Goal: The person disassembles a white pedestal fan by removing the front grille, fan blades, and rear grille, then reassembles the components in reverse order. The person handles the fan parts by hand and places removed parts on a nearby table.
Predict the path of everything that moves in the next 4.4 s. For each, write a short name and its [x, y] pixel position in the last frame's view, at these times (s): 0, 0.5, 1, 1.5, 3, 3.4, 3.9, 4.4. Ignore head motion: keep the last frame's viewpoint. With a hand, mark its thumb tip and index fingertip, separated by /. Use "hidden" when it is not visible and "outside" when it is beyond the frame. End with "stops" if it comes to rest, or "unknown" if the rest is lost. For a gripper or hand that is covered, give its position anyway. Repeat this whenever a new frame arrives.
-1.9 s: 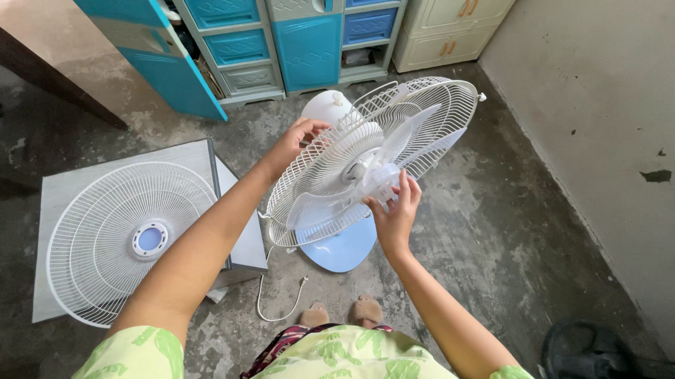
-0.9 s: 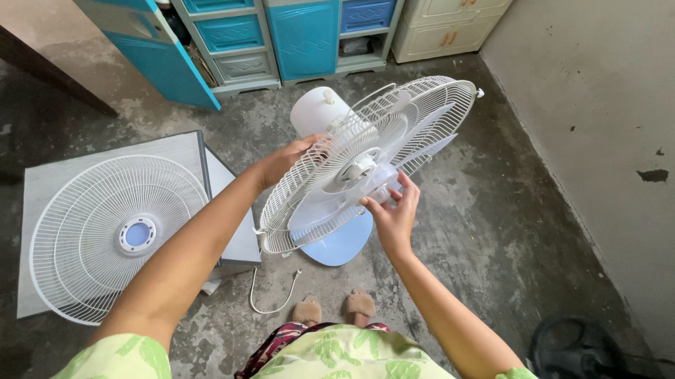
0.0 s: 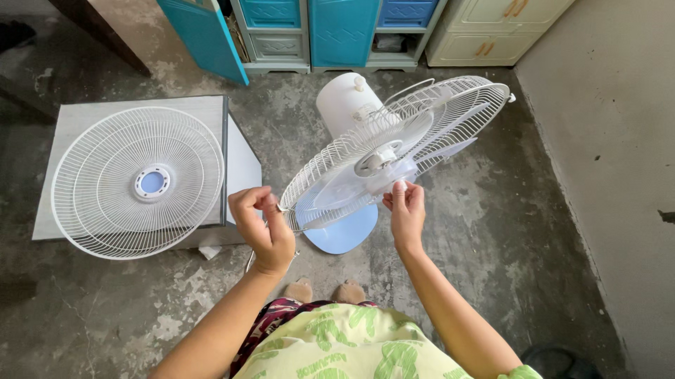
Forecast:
left hand: [269, 195]/[267, 189] [372, 191]/[381, 162] [380, 193]/[379, 161] [375, 204]/[366, 172] [382, 200]/[362, 176] [378, 200]/[360, 178] [368, 201]/[357, 178] [358, 206]/[355, 174]
right hand: [400, 184]/[398, 185] [398, 184]/[381, 195] [384, 200]/[395, 184] [387, 198]/[375, 201] [376, 220]/[371, 212] [376, 224]/[373, 216] [410, 191]/[403, 187] [397, 193]/[403, 188]

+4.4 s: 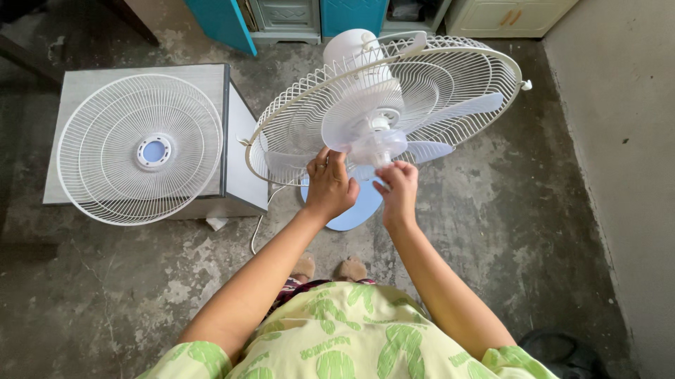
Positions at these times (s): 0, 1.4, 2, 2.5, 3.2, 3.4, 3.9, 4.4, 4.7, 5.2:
white blade lock cap: [381, 159] [382, 158] [376, 155] [376, 151] [372, 159] [377, 158] [367, 157] [372, 164] [364, 156] [364, 155]
left hand: [350, 180]/[345, 147] [349, 185]/[343, 150] [349, 165]/[340, 146] [345, 150]/[350, 150] [340, 160]/[347, 156] [346, 159]/[350, 157] [339, 162]/[347, 158] [342, 159]/[342, 153] stops
right hand: [389, 167]/[396, 162] [396, 163]/[377, 173] [388, 153]/[361, 162] [373, 155]/[370, 167] [359, 165]/[371, 175] [367, 172]/[382, 175] [375, 153]/[370, 173] [358, 170]/[371, 187] [357, 158]/[348, 178] [356, 158]/[369, 176]

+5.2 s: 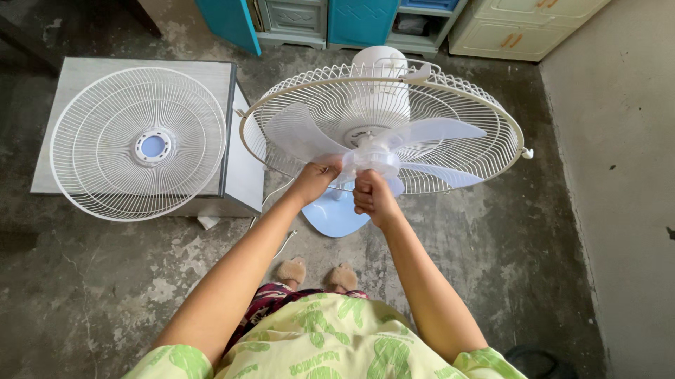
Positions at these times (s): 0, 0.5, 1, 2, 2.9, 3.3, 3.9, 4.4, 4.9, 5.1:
white front grille with blue badge: [150, 145] [150, 145] [150, 145] [150, 145] [150, 145] [150, 145] [101, 137] [133, 213] [256, 259] [280, 258]
left hand: [342, 166]/[349, 162] [342, 166]/[350, 161] [340, 164]/[347, 166] [340, 163]/[341, 169] [229, 200]/[229, 186] [146, 225]/[145, 203] [93, 194]/[89, 191] outside [106, 322]/[110, 332] [137, 322]/[140, 332]
right hand: [360, 171]/[371, 190] [381, 170]/[360, 181] [367, 167]/[368, 191] [361, 171]/[364, 191] [257, 212]/[257, 219] [169, 210]/[174, 216] [175, 224]/[179, 229] [212, 227]/[213, 226] [348, 273]/[357, 266] [389, 281]/[392, 268]

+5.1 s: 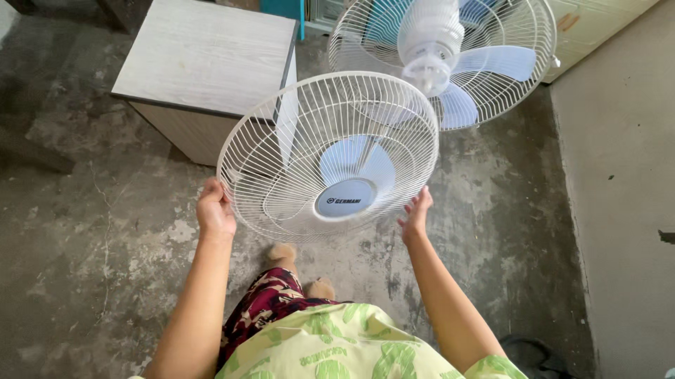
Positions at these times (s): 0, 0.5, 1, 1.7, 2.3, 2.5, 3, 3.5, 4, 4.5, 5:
white front grille with blue badge: [332, 162] [383, 137] [434, 92] [422, 86] [413, 90] [410, 89] [422, 90] [419, 90] [411, 91] [403, 88] [403, 84]
left hand: [216, 181]/[219, 187] [272, 136]/[274, 138] [317, 58]/[327, 56] [317, 66]/[323, 63] [315, 71]/[320, 70] [315, 72]/[321, 69] [367, 89]/[334, 60] [368, 86]/[334, 60] [368, 79]/[334, 50] [367, 78]/[334, 49] [362, 80]/[332, 57]
right hand: [425, 188]/[424, 190] [475, 173]/[454, 165] [525, 148]/[518, 142] [526, 125]/[519, 116] [518, 131]/[507, 119] [513, 133]/[499, 125] [520, 133]/[501, 127] [508, 136]/[481, 137] [501, 142]/[480, 141] [499, 133]/[474, 131] [508, 116]/[479, 123]

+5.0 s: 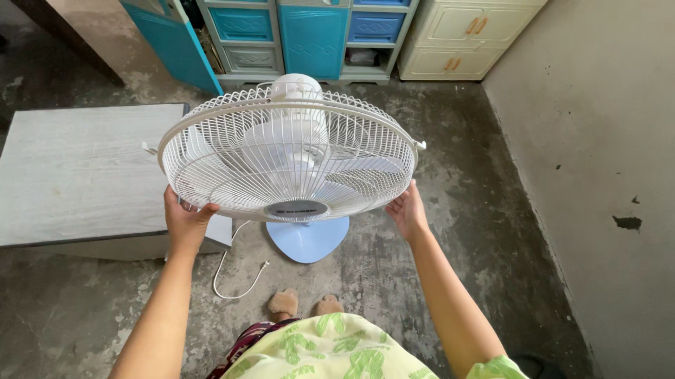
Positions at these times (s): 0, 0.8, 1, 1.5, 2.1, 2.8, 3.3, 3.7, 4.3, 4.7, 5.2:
white pedestal fan with rear grille: [297, 145] [309, 149] [310, 148] [306, 147] [305, 146] [306, 145] [311, 146] [308, 149] [295, 144] [297, 142] [292, 148]
left hand: [214, 206]/[183, 176] [228, 207]/[198, 173] [225, 203]/[164, 153] [225, 206]/[167, 151] [227, 202]/[168, 149] [227, 203]/[167, 150] [236, 203]/[178, 149] [242, 203]/[175, 151] [244, 203]/[180, 152] stops
right hand: [413, 180]/[389, 185] [442, 180]/[434, 174] [457, 154]/[428, 149] [435, 150]/[413, 145] [418, 166]/[427, 158] [428, 154]/[439, 156] [438, 147]/[441, 147] [401, 150]/[408, 140] [305, 115]/[319, 83] [317, 106]/[326, 100] [301, 136]/[301, 117]

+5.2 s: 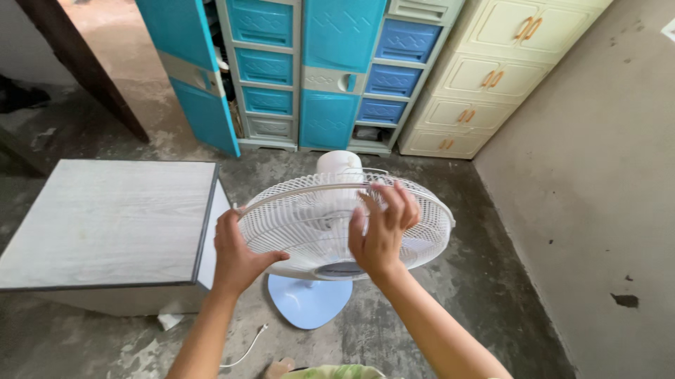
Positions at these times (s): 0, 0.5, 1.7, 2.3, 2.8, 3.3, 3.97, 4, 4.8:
white front grille with blue badge: [337, 234] [353, 240] [352, 229] [354, 231] [361, 236] [359, 242] [360, 238] [360, 237] [354, 234]
left hand: [288, 257]/[242, 209] [234, 220]/[246, 205] [255, 203]/[275, 209] [252, 207]/[265, 203] [257, 250]/[282, 249] [251, 256]/[262, 270] [248, 252]/[259, 260] [247, 252]/[259, 258] [252, 282]/[245, 256]
right hand: [356, 206]/[359, 191] [285, 261]/[275, 237] [283, 261]/[271, 225] [277, 260]/[266, 224] [298, 268]/[278, 255] [277, 266]/[265, 229] [265, 260]/[264, 225] [265, 259]/[265, 225] [351, 261]/[331, 248]

